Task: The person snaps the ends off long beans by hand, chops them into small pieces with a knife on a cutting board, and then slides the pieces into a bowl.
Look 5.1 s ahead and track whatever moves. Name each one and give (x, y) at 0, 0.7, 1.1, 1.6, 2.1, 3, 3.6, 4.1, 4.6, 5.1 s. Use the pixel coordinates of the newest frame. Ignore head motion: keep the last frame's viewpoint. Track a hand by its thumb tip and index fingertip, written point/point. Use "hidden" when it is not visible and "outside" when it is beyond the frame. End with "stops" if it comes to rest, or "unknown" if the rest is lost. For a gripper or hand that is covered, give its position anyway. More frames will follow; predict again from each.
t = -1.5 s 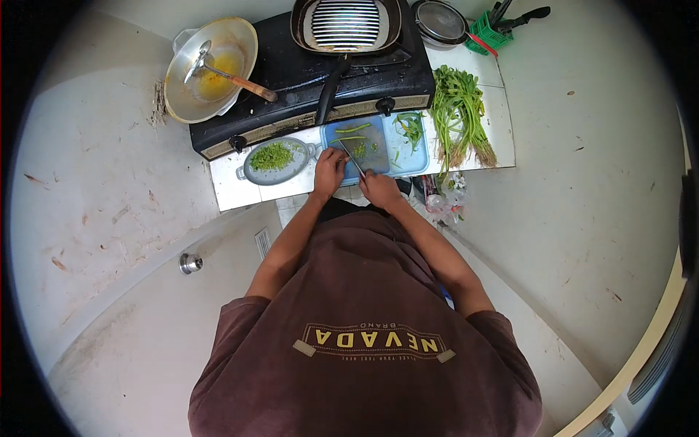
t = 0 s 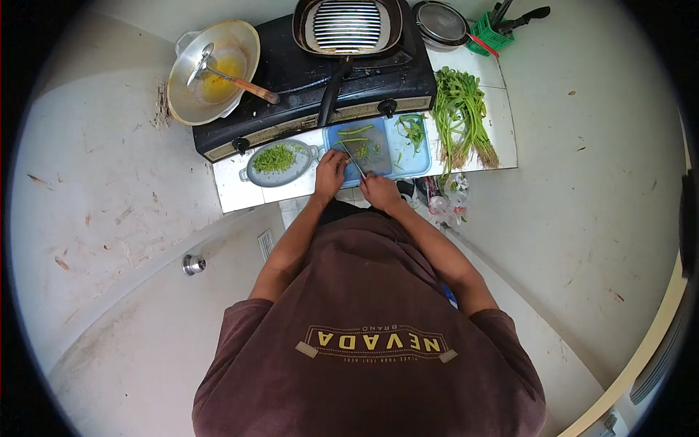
small kitchen knife: (356, 164) (359, 168) (359, 168) (358, 169) (357, 166) (381, 161) (373, 164) (369, 163) (371, 165) (375, 167)
long bean piece: (347, 161) (348, 160) (348, 161) (348, 161) (348, 161) (358, 157) (360, 151) stops
left hand: (346, 161)/(346, 159) (345, 162)/(346, 160) (344, 162)/(346, 159) (344, 162)/(346, 160) (345, 162)/(345, 160) (356, 158)/(358, 156) stops
right hand: (361, 182)/(371, 180) (365, 185)/(374, 183) (364, 185)/(374, 185) (362, 183)/(372, 184) (363, 183)/(373, 182) (385, 175)/(393, 172) (378, 178)/(387, 177) (374, 177)/(382, 176) (376, 181)/(384, 181) (378, 181)/(388, 181)

